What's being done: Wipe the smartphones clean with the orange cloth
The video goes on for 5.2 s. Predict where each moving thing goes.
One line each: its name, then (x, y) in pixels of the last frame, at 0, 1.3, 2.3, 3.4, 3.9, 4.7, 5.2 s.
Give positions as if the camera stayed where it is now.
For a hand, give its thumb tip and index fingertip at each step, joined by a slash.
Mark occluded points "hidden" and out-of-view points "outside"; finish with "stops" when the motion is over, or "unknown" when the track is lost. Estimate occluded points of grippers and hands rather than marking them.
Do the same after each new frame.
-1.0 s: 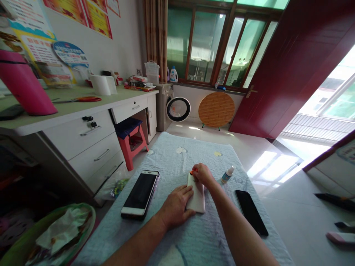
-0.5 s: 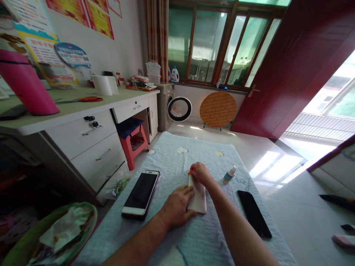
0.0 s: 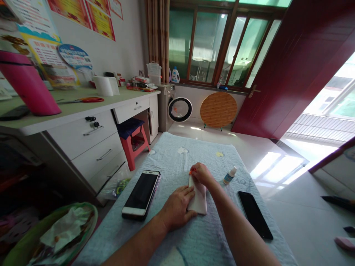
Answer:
small orange cloth: (192, 172) (204, 175) (208, 204) (207, 188) (208, 211) (203, 185) (198, 174)
right hand: (193, 172)/(190, 172) (206, 173)/(202, 175) (209, 206)/(208, 208) (208, 189)/(206, 192) (210, 213)/(208, 218) (203, 184)/(202, 186) (200, 173)/(197, 175)

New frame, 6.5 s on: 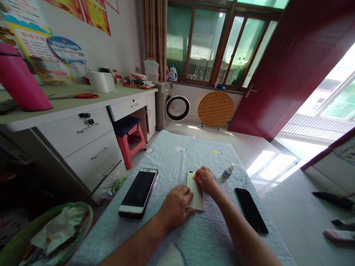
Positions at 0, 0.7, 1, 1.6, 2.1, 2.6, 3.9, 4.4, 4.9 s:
small orange cloth: (196, 177) (194, 178) (191, 170) (186, 180) (186, 179) (186, 178) hidden (187, 175) (190, 173)
left hand: (195, 212)/(194, 199) (195, 212)/(195, 216) (196, 212)/(196, 217) (198, 220)/(200, 214) (194, 222)/(200, 211) (194, 214)/(199, 213) (197, 209)/(198, 215) (193, 211)/(198, 215) (194, 212)/(197, 216)
right hand: (197, 176)/(195, 178) (196, 178)/(192, 179) (192, 169)/(190, 171) (187, 180)/(185, 184) (184, 203)/(185, 206) (187, 178)/(185, 180) (185, 198)/(184, 206) (188, 176)/(186, 178) (192, 172)/(189, 173)

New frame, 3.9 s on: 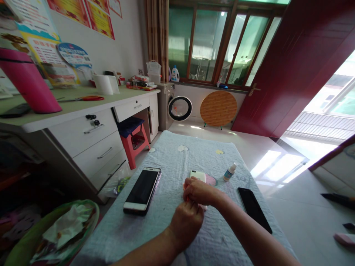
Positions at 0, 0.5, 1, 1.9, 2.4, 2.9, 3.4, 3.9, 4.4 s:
small orange cloth: hidden (189, 174) (193, 172) (192, 169) (200, 171) (206, 174) (207, 192) (206, 209) (200, 188)
left hand: (199, 208)/(200, 213) (196, 209)/(200, 214) (196, 211)/(200, 215) (198, 207)/(197, 199) (198, 209)/(196, 199) (198, 208)/(197, 199) (198, 207)/(196, 199) (197, 207)/(196, 199) (191, 197)/(197, 198)
right hand: (187, 197)/(187, 205) (191, 175)/(188, 178) (195, 171)/(192, 173) (194, 170)/(192, 173) (201, 170)/(199, 173) (207, 173)/(206, 177) (207, 193)/(206, 198) (209, 210)/(205, 214) (202, 187)/(199, 190)

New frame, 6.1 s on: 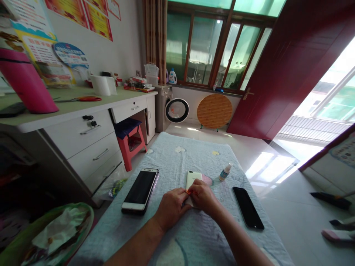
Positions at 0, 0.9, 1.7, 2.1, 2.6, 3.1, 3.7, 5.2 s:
small orange cloth: (189, 193) (192, 172) (188, 172) (197, 174) (190, 184) (193, 195) (194, 192) hidden
left hand: (192, 204)/(191, 202) (191, 205)/(191, 204) (190, 204)/(191, 205) (190, 204)/(191, 205) (189, 204)/(193, 199) (190, 198)/(193, 194) (188, 196)/(194, 188) (190, 197)/(195, 192)
right hand: (193, 193)/(187, 195) (193, 171)/(190, 172) (191, 172)/(187, 174) (199, 173)/(196, 174) (192, 183)/(188, 186) (197, 194)/(192, 197) (197, 192)/(192, 194) (191, 207)/(187, 208)

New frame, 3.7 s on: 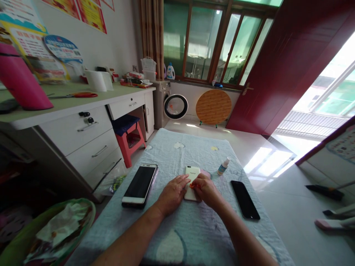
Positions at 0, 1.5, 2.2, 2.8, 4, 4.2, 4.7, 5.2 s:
small orange cloth: (192, 186) hidden (198, 202) hidden (191, 202) hidden hidden hidden
right hand: (196, 186)/(191, 188) (190, 200)/(186, 201) (200, 201)/(198, 204) (185, 196)/(181, 197) (193, 199)/(190, 200) (185, 197)/(182, 198) (200, 201)/(198, 202) (208, 198)/(205, 199)

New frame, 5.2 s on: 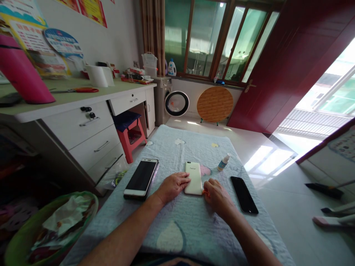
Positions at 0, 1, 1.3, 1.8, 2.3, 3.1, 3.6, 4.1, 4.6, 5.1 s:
small orange cloth: hidden (203, 195) (202, 172) (200, 186) (193, 175) hidden hidden (193, 183) (191, 164) (190, 191)
left hand: (188, 185)/(193, 181) (189, 184)/(193, 181) (187, 187)/(192, 179) (185, 185)/(191, 177) (185, 182)/(193, 175) (180, 179)/(186, 163) (181, 179)/(186, 163) (189, 189)/(190, 169) (191, 196)/(189, 172) (192, 196)/(190, 174)
right hand: (207, 192)/(205, 194) (205, 193)/(202, 195) (205, 172)/(202, 172) (202, 186)/(199, 187) (195, 174)/(192, 177) (184, 182)/(183, 184) (186, 193)/(183, 199) (194, 182)/(190, 184) (193, 164)/(189, 166) (194, 190)/(189, 192)

